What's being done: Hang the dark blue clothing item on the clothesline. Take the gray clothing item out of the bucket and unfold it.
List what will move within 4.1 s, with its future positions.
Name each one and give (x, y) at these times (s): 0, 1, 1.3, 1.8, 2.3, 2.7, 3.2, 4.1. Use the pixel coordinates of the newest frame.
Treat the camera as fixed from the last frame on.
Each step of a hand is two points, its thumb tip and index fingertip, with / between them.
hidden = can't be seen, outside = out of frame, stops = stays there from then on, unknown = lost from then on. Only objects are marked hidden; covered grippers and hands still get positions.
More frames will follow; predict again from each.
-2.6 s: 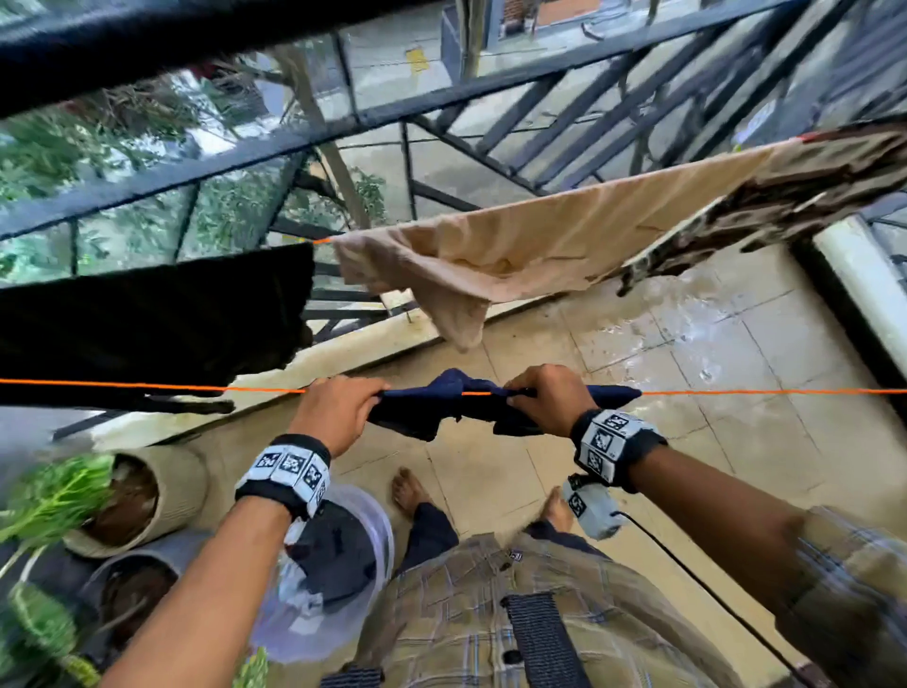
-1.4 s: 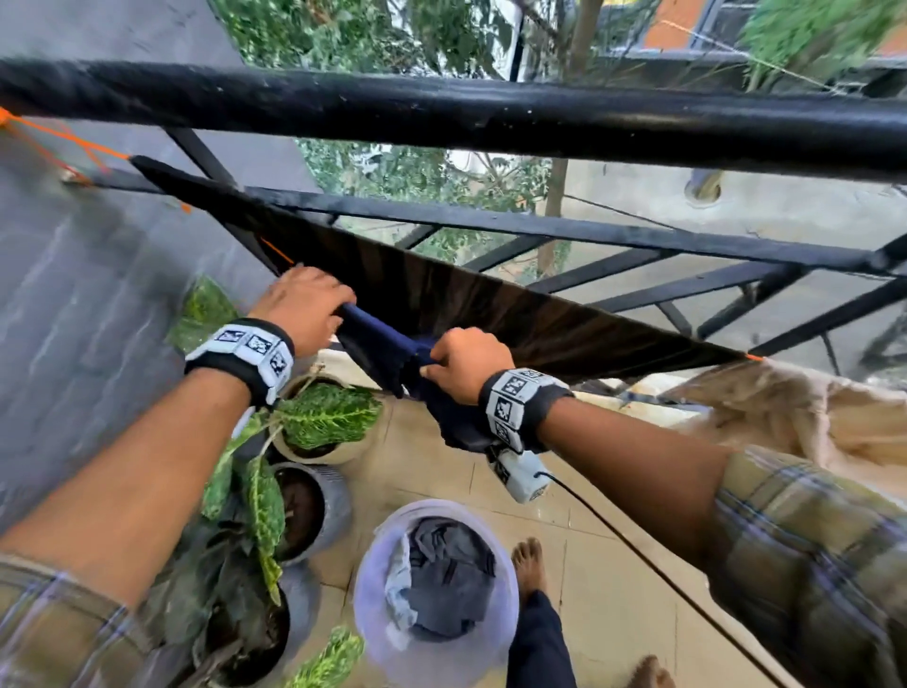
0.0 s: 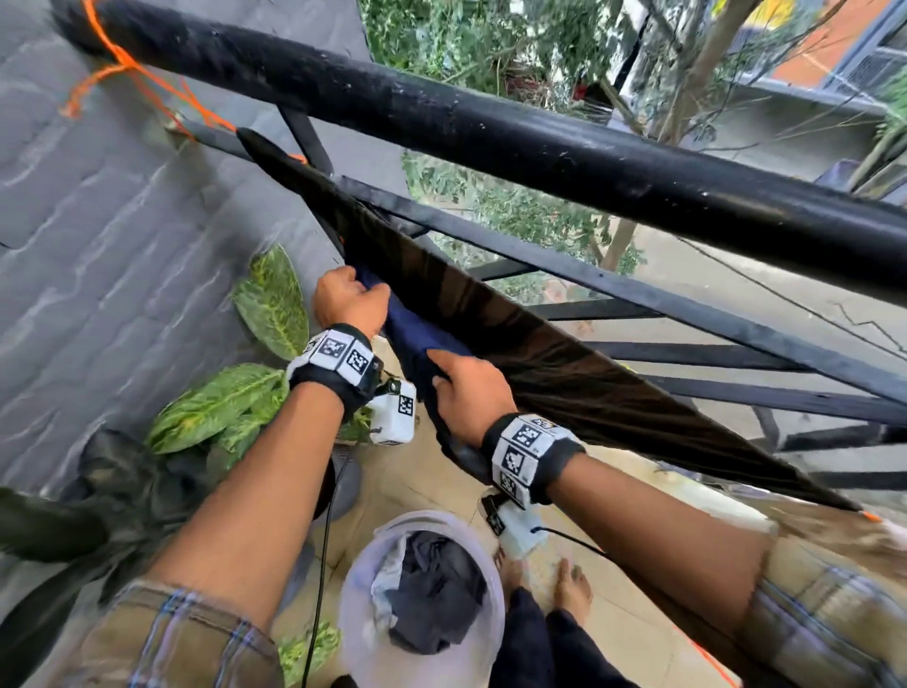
dark blue garment: (418, 348) (397, 305) (410, 323) (443, 345) (450, 365) (454, 498) stops
left hand: (381, 285)/(364, 298) (349, 241)/(359, 235) (366, 249)/(364, 235) (457, 338)/(408, 312) (445, 325)/(406, 305) (458, 481)/(456, 467) outside (349, 679)/(335, 640)
right hand: (437, 380)/(427, 352) (430, 355)/(411, 307) (438, 361)/(432, 306) (527, 443)/(527, 430) (534, 450)/(531, 441) (561, 522)/(558, 495) outside (401, 632)/(402, 627)

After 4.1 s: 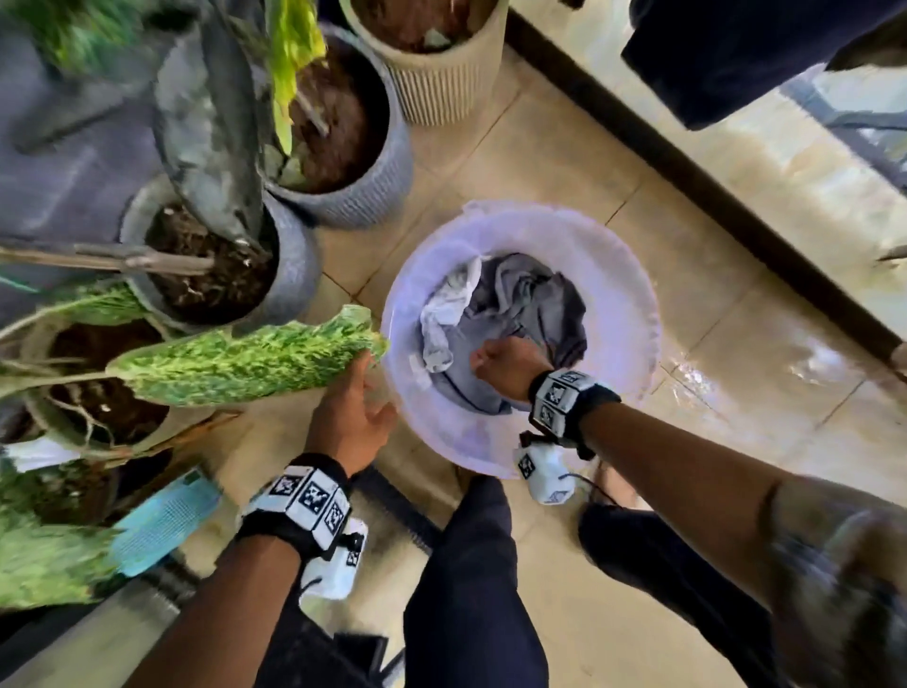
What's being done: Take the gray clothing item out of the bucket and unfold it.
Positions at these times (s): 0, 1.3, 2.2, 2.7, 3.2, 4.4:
gray jeans: (513, 319) (508, 341) hidden outside hidden hidden
left hand: (392, 407)/(373, 353) (401, 413)/(386, 348) (666, 548)/(674, 382) (753, 554)/(693, 514) unknown
right hand: (474, 369)/(472, 366) (498, 410)/(517, 408) unknown

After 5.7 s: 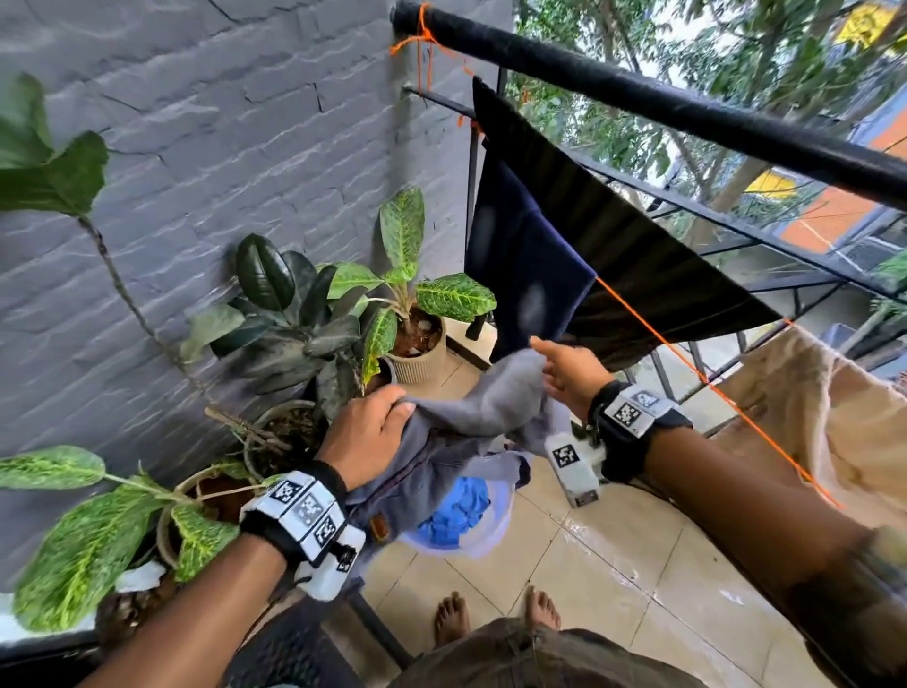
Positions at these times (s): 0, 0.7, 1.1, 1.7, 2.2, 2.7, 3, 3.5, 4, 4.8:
gray jeans: (446, 440) (410, 447) (419, 435) (425, 484) (443, 448) (452, 471) (473, 447) (502, 403) (613, 367) (880, 487)
left hand: (410, 403)/(405, 408) (398, 337)/(392, 346) (403, 459)/(392, 399) (430, 387)/(406, 419) (446, 380)/(445, 386) (440, 353)/(454, 368) (469, 410)/(441, 381) (411, 490)/(425, 474) (468, 271)/(480, 257) (773, 257)/(725, 265)
right hand: (529, 341)/(535, 354) (436, 347)/(431, 353) (423, 334)/(408, 334) (472, 411)/(475, 375) (459, 464)/(444, 399) (466, 403)/(435, 352) (509, 321)/(492, 315) (581, 289)/(552, 278) outside/(883, 322) outside

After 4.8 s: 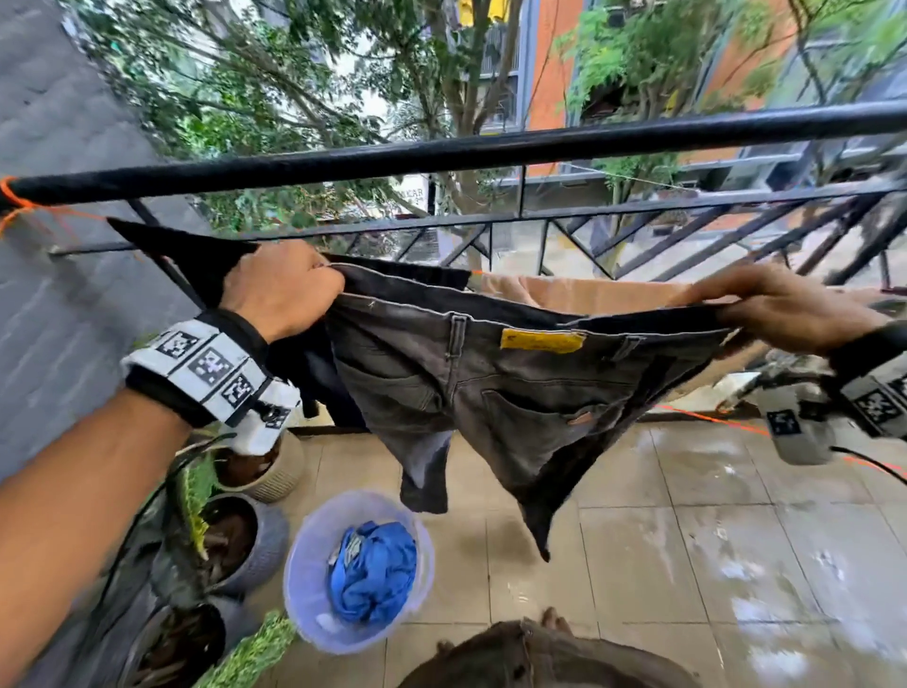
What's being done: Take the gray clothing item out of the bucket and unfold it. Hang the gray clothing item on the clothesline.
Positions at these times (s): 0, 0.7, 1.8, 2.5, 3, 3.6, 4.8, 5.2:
gray jeans: (496, 390) (502, 414) (466, 426) (492, 400) (509, 287) (521, 340) (487, 398) (475, 369)
left hand: (333, 285)/(323, 301) (333, 353)/(382, 335) (369, 353)/(356, 352) (355, 363)/(319, 369) (347, 143)/(355, 112) (466, 252)/(479, 251) (398, 361)/(404, 356) (387, 330)/(397, 327)
right hand: (710, 324)/(668, 331) (698, 368)/(662, 390) (602, 414)/(619, 419) (645, 345)/(676, 342) (728, 170)/(761, 119) (638, 321)/(649, 314) (464, 376)/(468, 370) (475, 344)/(472, 345)

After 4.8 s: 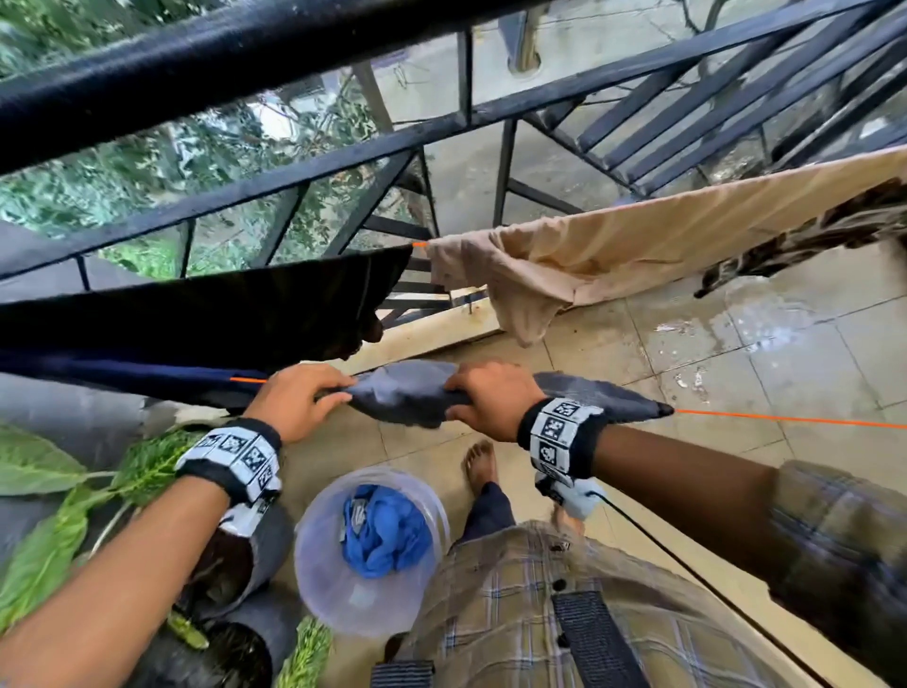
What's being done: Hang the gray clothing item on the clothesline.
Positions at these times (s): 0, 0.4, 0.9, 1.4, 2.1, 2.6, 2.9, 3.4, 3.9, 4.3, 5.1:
gray jeans: (475, 394) (453, 371) (447, 389) (497, 408) (497, 402) (501, 406) (493, 408) (474, 392) (485, 402) (521, 405) (479, 399)
left hand: (345, 396)/(350, 384) (313, 368)/(327, 363) (303, 369)/(312, 377) (463, 401)/(465, 391) (517, 406)/(512, 404) (491, 374)/(502, 383) (503, 396)/(510, 385) (497, 441)/(488, 412) (505, 417)/(506, 430) (515, 386)/(519, 369) (520, 410)/(504, 357)
right hand: (449, 409)/(448, 387) (454, 369)/(447, 365) (478, 383)/(457, 374) (660, 426)/(654, 409) (656, 413)/(651, 405) (665, 403)/(654, 404) (649, 413)/(649, 417) (667, 424)/(665, 428) (640, 427)/(654, 441) (689, 386)/(705, 405) (638, 414)/(630, 409)

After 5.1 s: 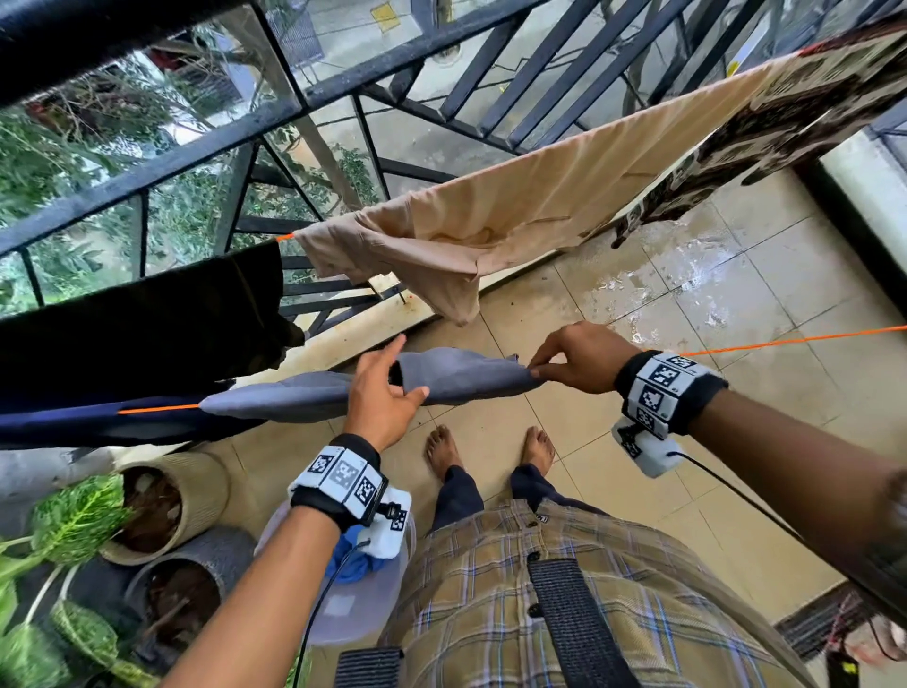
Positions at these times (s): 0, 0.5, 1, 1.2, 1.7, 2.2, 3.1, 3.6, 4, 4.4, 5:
gray jeans: (383, 384) (395, 397) (369, 375) (369, 375) (347, 403) (316, 393) (357, 396) (303, 388) (290, 375) (305, 395) (327, 396)
left hand: (425, 388)/(401, 338) (427, 397)/(432, 375) (224, 430)/(203, 414) (243, 423)/(212, 400) (201, 410)/(199, 427) (204, 384)/(192, 375) (258, 399)/(281, 383) (203, 403)/(228, 381) (281, 389)/(285, 374) (303, 398)/(310, 385) (318, 402)/(327, 391)
right hand: (535, 369)/(530, 366) (550, 367)/(549, 368) (396, 403)/(393, 403) (368, 420)/(375, 394) (331, 404)/(332, 407) (309, 364)/(320, 356) (440, 380)/(430, 372) (349, 384)/(345, 379) (326, 381)/(323, 373) (328, 393)/(324, 378) (443, 388)/(432, 375)

